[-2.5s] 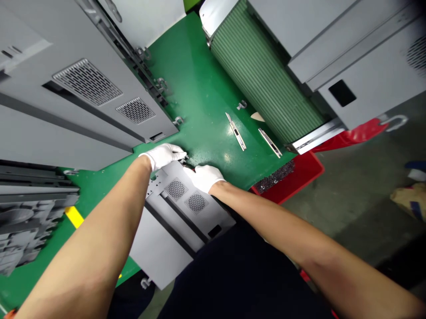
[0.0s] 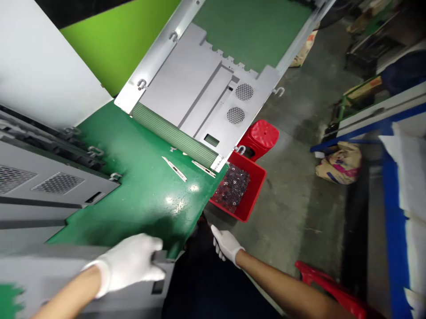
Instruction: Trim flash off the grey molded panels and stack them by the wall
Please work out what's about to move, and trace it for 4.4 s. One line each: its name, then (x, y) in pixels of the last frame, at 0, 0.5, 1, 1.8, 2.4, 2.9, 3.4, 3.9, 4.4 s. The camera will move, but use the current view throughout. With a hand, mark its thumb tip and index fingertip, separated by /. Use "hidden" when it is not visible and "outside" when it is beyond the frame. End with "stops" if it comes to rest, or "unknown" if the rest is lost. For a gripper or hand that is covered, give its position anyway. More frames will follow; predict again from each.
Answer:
grey molded plastic panel: hidden hidden (109, 305) (110, 296) (110, 298) (107, 292) (104, 277) (104, 277) (122, 297)
red and black cutting pliers: (207, 223) (200, 222) (185, 242) (182, 235) (181, 232) (194, 232) (203, 225) (209, 226) (175, 230)
right hand: (212, 225)/(214, 243) (199, 221)/(204, 238) (186, 243)/(198, 248) (180, 243)/(192, 239) (176, 241)/(191, 237) (195, 231)/(199, 249) (206, 227)/(209, 244) (213, 229)/(214, 245) (169, 235)/(177, 240)

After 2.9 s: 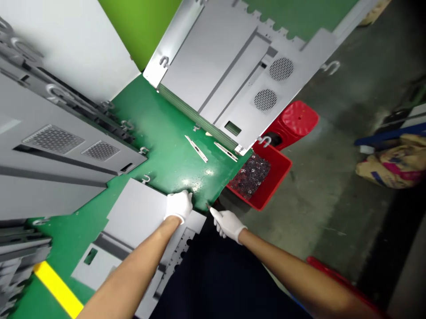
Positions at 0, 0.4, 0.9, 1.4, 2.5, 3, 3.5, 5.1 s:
grey molded plastic panel: (138, 241) (136, 230) (136, 230) (149, 247) (147, 246) (146, 248) (142, 249) hidden
red and black cutting pliers: (210, 208) (219, 204) (224, 206) (194, 204) (168, 195) (167, 193) (168, 190) (202, 181)
silver utility knife: (196, 149) (196, 149) (196, 149) (196, 149) (196, 149) (196, 149) (196, 149) (238, 180)
left hand: (192, 193)/(187, 200) (196, 201)/(197, 203) (210, 173)/(208, 167) (162, 182)/(157, 189) (165, 185)/(163, 187) stops
right hand: (211, 208)/(214, 224) (222, 206)/(223, 221) (229, 209)/(228, 223) (189, 207)/(195, 212) (162, 197)/(175, 204) (161, 195)/(175, 201) (160, 193)/(177, 197) (231, 188)/(225, 189)

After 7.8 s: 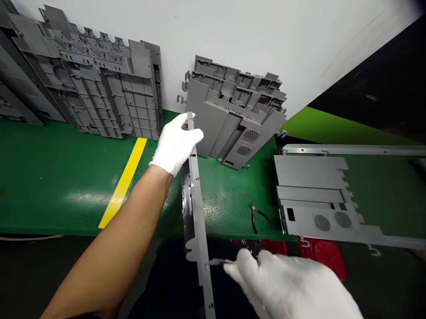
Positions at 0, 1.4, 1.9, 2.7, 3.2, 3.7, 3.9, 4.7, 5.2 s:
grey molded plastic panel: (194, 217) (198, 216) (198, 215) (193, 199) stops
silver utility knife: hidden hidden hidden (222, 160) (207, 138) stops
left hand: (198, 138)/(198, 117) (202, 139)/(201, 117) (202, 139)/(203, 119) (195, 102)/(200, 118) (199, 103)/(198, 121) (202, 104)/(201, 122) stops

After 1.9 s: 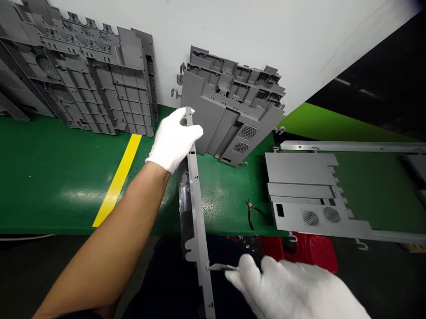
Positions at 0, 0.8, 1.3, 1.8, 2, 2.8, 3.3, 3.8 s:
grey molded plastic panel: (193, 215) (186, 199) (187, 199) (189, 200) stops
silver utility knife: hidden (217, 158) (201, 135) (203, 136) (202, 135) (200, 142) (201, 138) (203, 137)
left hand: (197, 136)/(198, 115) (189, 96)/(194, 114) (193, 97)/(192, 117) (196, 98)/(195, 118) (197, 100)/(194, 118) stops

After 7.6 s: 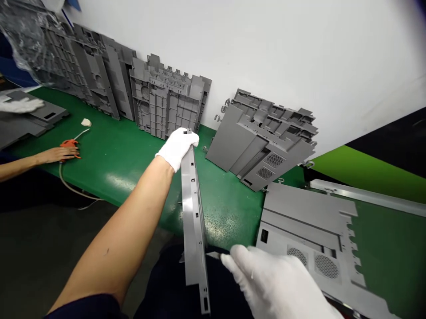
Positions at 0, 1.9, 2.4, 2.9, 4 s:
grey molded plastic panel: (194, 222) (205, 218) (204, 217) (203, 219) (199, 204)
silver utility knife: (218, 256) hidden hidden (230, 278) (205, 139)
left hand: (200, 142)/(195, 141) (208, 146)/(204, 139) (208, 146)/(205, 136) (208, 141)/(203, 140) (200, 123)/(199, 134)

